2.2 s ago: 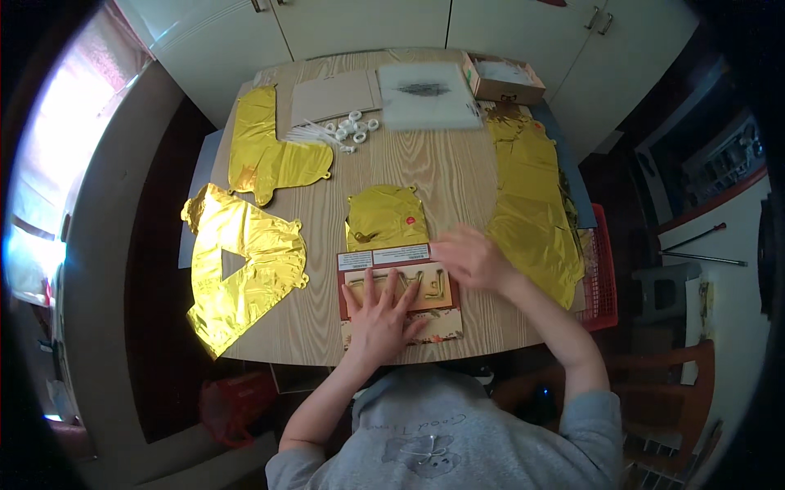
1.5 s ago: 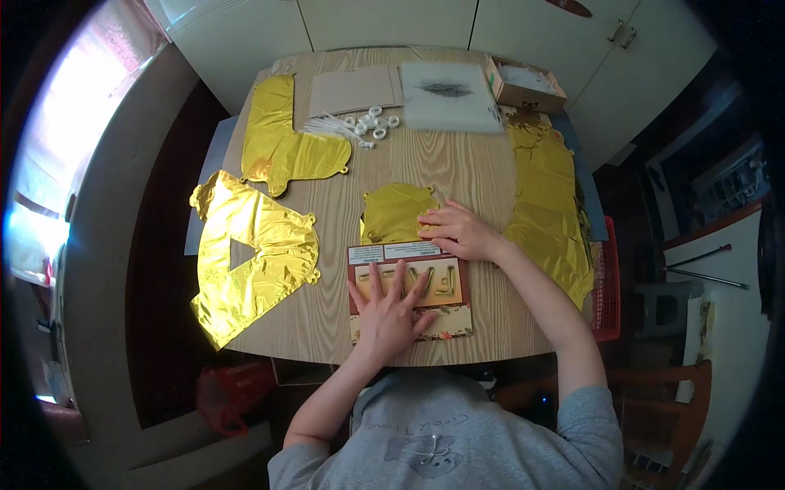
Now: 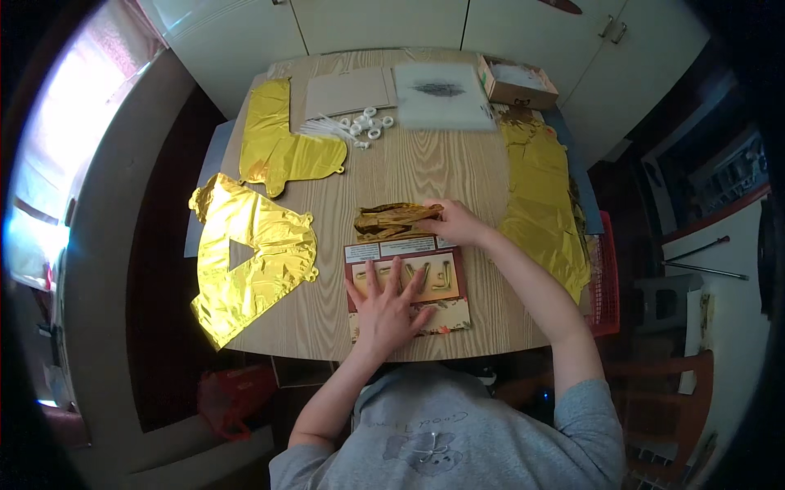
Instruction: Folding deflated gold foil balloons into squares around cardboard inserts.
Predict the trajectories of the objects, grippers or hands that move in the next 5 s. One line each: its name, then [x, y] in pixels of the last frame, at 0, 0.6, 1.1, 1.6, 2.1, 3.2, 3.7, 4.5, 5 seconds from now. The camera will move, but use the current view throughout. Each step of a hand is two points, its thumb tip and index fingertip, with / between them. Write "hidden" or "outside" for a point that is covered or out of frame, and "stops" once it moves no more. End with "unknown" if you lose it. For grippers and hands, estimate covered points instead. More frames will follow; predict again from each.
folded gold foil balloon: [397, 222] [397, 255] [399, 266] [414, 264] [408, 264] [410, 276] [408, 274] [411, 265] [407, 278]
printed cardboard insert with plain back: [406, 285] [406, 285] [406, 285] [406, 285] [406, 285] [406, 285] [406, 285] [423, 309] [589, 286]
left hand: [430, 308]/[421, 271] [430, 311]/[417, 278] [429, 314]/[411, 288] [407, 268]/[397, 242] [417, 282]/[403, 242] [417, 261]/[429, 227] [419, 288]/[442, 254] [418, 289]/[440, 255] [417, 314]/[434, 263]
right hand: [418, 226]/[416, 216] [430, 260]/[416, 247] [431, 285]/[422, 268] [431, 283]/[425, 273] [426, 282]/[421, 260] [419, 286]/[428, 237] [428, 306]/[443, 249] [435, 352]/[424, 335] [612, 340]/[613, 324]

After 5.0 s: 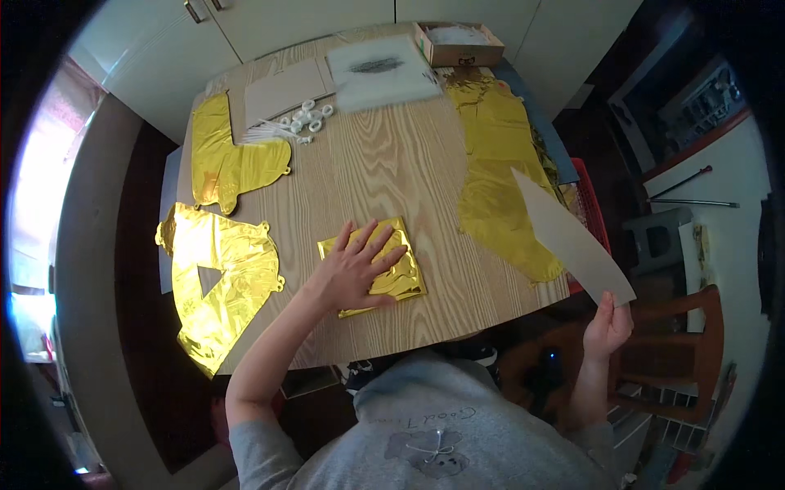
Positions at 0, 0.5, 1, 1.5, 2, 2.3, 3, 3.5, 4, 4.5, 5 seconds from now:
folded gold foil balloon: [373, 267] [374, 303] [371, 340] [384, 302] [401, 301] [401, 301] [389, 306] [343, 304] [340, 293] [356, 282] [348, 303]
printed cardboard insert with plain back: [572, 240] [553, 225] [475, 238] [419, 271] [412, 287] [412, 288] [394, 295] [354, 299] [345, 285] [360, 275] [356, 296]
clear plastic bag with warning text: hidden hidden hidden hidden hidden hidden hidden hidden [381, 75] [386, 72] [393, 170]
left hand: [394, 302]/[402, 245] [403, 354]/[397, 298] [374, 368]/[386, 347] [359, 301]/[370, 290] [376, 299]/[388, 292] [378, 311]/[355, 281] [360, 316]/[373, 304] [318, 322]/[326, 307] [314, 310]/[321, 297] [328, 302]/[334, 289] [324, 319]/[333, 305]
right hand: [607, 294]/[606, 277] [587, 276]/[581, 263] [517, 246]/[509, 229] [451, 277]/[440, 265] [436, 294]/[430, 272] [438, 298]/[431, 274] [424, 306]/[408, 261] [388, 193]/[376, 161] [390, 102]/[384, 85] [404, 59]/[408, 60] [389, 219]/[395, 209]

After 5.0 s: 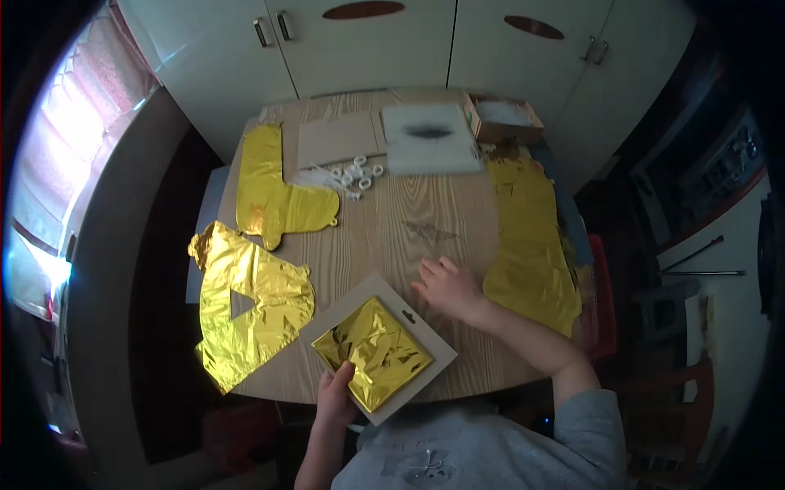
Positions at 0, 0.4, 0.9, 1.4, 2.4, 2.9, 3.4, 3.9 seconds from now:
clear plastic bag with warning text: [429, 239] [432, 247] [432, 263] [433, 263] [428, 276] stops
right hand: [419, 283]/[426, 275] [424, 287]/[429, 283] [422, 296]/[423, 294] [422, 293]/[424, 290] [430, 315]/[427, 311] [439, 328]/[439, 321] [443, 335]/[441, 328] [442, 335]/[441, 329]

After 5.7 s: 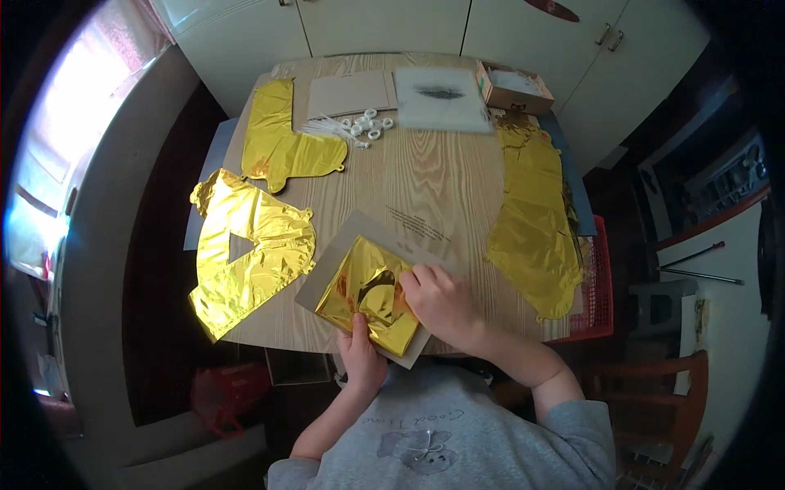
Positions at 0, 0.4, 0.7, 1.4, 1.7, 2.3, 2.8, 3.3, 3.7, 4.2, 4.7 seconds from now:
folded gold foil balloon: [372, 295] [357, 329] [362, 358] [381, 329] [392, 319] [397, 319] [400, 308] [399, 303] [402, 295] [407, 281] [424, 242]
printed cardboard insert with plain back: [372, 288] [361, 320] [365, 349] [382, 323] [390, 316] [396, 316] [400, 304] [399, 298] [401, 291] [407, 277] [421, 244]
clear plastic bag with warning text: [412, 235] [384, 275] [371, 304] [379, 310] [390, 308] [395, 309] [398, 303] [398, 298] [399, 292] [405, 277] [420, 244]
left hand: [356, 314]/[358, 301] [344, 351]/[344, 333] [353, 385]/[356, 374] [373, 370]/[380, 368] [383, 368]/[390, 370] [377, 367]/[393, 368] [386, 364]/[396, 359] [374, 365]/[381, 346] [374, 361]/[381, 338] [393, 344]/[403, 321] [348, 164]/[350, 161]
right hand: [414, 291]/[413, 287] [381, 328]/[379, 322] [380, 352]/[380, 348] [388, 369]/[387, 363] [400, 360]/[397, 349] [394, 370]/[381, 350] [396, 355]/[388, 337] [411, 350]/[400, 331] [422, 352]/[402, 331] [417, 331]/[409, 318] [449, 275]/[445, 268]

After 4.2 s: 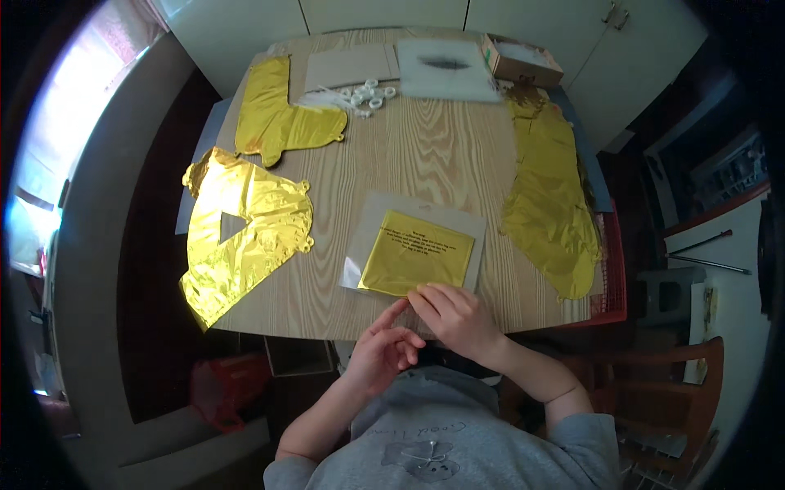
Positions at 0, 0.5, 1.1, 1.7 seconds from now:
folded gold foil balloon: [416, 256] [436, 210] [445, 197] [437, 211]
printed cardboard insert with plain back: [416, 251] [433, 213] [445, 200] [438, 213]
clear plastic bag with warning text: [413, 251] [431, 213] [444, 200] [436, 213]
small white roll: [363, 113] [363, 113] [390, 164] [425, 239]
left hand: [400, 327]/[411, 302] [350, 133]/[352, 130] [379, 204]/[383, 193] [434, 305]/[427, 258]
right hand: [427, 312]/[418, 297] [464, 247]/[459, 240] [468, 232]/[466, 225] [455, 256]/[452, 245]

